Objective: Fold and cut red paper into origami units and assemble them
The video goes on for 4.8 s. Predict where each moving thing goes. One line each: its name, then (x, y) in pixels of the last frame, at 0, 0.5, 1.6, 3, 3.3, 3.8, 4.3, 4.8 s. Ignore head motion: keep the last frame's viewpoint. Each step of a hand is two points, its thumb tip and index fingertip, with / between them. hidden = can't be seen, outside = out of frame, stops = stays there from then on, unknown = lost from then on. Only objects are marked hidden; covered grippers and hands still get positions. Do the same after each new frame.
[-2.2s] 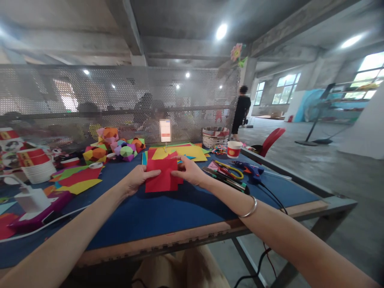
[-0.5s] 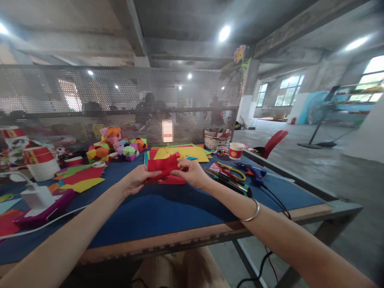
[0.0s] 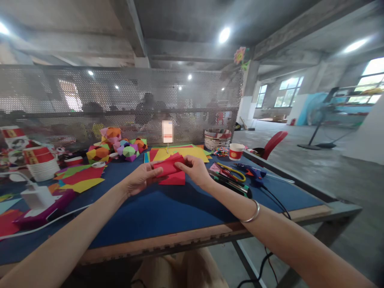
left hand: (167, 168)/(170, 165) (168, 174)/(169, 170) (159, 160)/(161, 168) (167, 170)/(165, 169) (167, 170)/(165, 169) (167, 172)/(165, 169) (167, 172)/(165, 169) (167, 167)/(165, 169)

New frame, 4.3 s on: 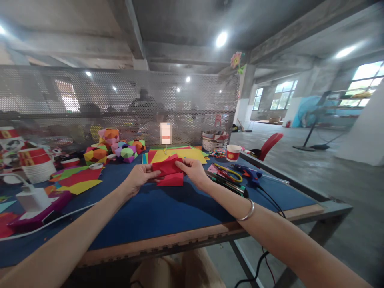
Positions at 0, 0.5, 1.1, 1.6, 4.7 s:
small red paper square: (167, 167) (167, 169) (168, 182) (170, 206) (171, 205)
left hand: (166, 173)/(163, 170) (165, 168)/(164, 170) (165, 192)/(153, 193) (164, 204)/(159, 209) (134, 231)/(163, 225)
right hand: (174, 161)/(174, 160) (172, 164)/(172, 161) (170, 181)/(170, 177) (178, 198)/(177, 196) (197, 200)/(180, 210)

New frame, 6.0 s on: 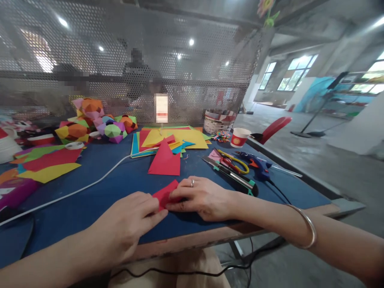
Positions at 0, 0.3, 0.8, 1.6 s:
small red paper square: (164, 197) (163, 199) (158, 201) (155, 198)
left hand: (141, 222)/(168, 216) (132, 223)/(164, 218) (121, 221)/(147, 234) (161, 175)/(161, 171)
right hand: (187, 205)/(165, 210) (195, 198)/(176, 205) (169, 187)/(161, 184) (163, 193)/(164, 197)

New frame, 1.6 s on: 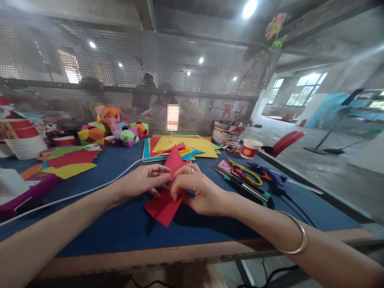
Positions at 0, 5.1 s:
small red paper square: (166, 202) (173, 205)
right hand: (175, 197)/(175, 201) (179, 213)/(184, 188)

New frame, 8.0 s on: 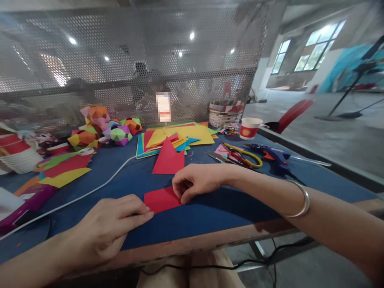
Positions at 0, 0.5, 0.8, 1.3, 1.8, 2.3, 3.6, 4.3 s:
small red paper square: (163, 199) (168, 198) (163, 199) (163, 201) (163, 199) (158, 180) (156, 185) (153, 193)
left hand: (128, 217)/(157, 217) (143, 205)/(178, 214) (127, 212)/(164, 219) (113, 216)/(146, 223) (156, 169)/(168, 172) (157, 159)/(169, 168) (157, 176)/(162, 162) (157, 200)/(161, 186)
right hand: (181, 207)/(182, 202) (184, 208)/(184, 202) (183, 208)/(184, 203) (179, 211)/(182, 202) (168, 214)/(165, 189) (170, 181)/(168, 183) (175, 187)/(164, 196) (171, 193)/(164, 196)

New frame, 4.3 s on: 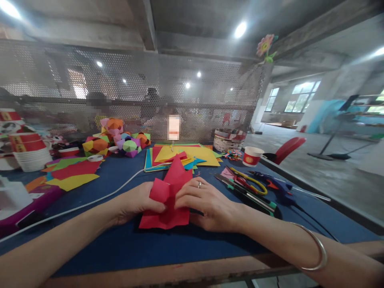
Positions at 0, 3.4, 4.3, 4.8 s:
small red paper square: (166, 206) (171, 210) (171, 212) (165, 214)
right hand: (184, 209)/(177, 211) (173, 231)/(184, 213) (190, 214)/(186, 209) (196, 217)/(174, 231)

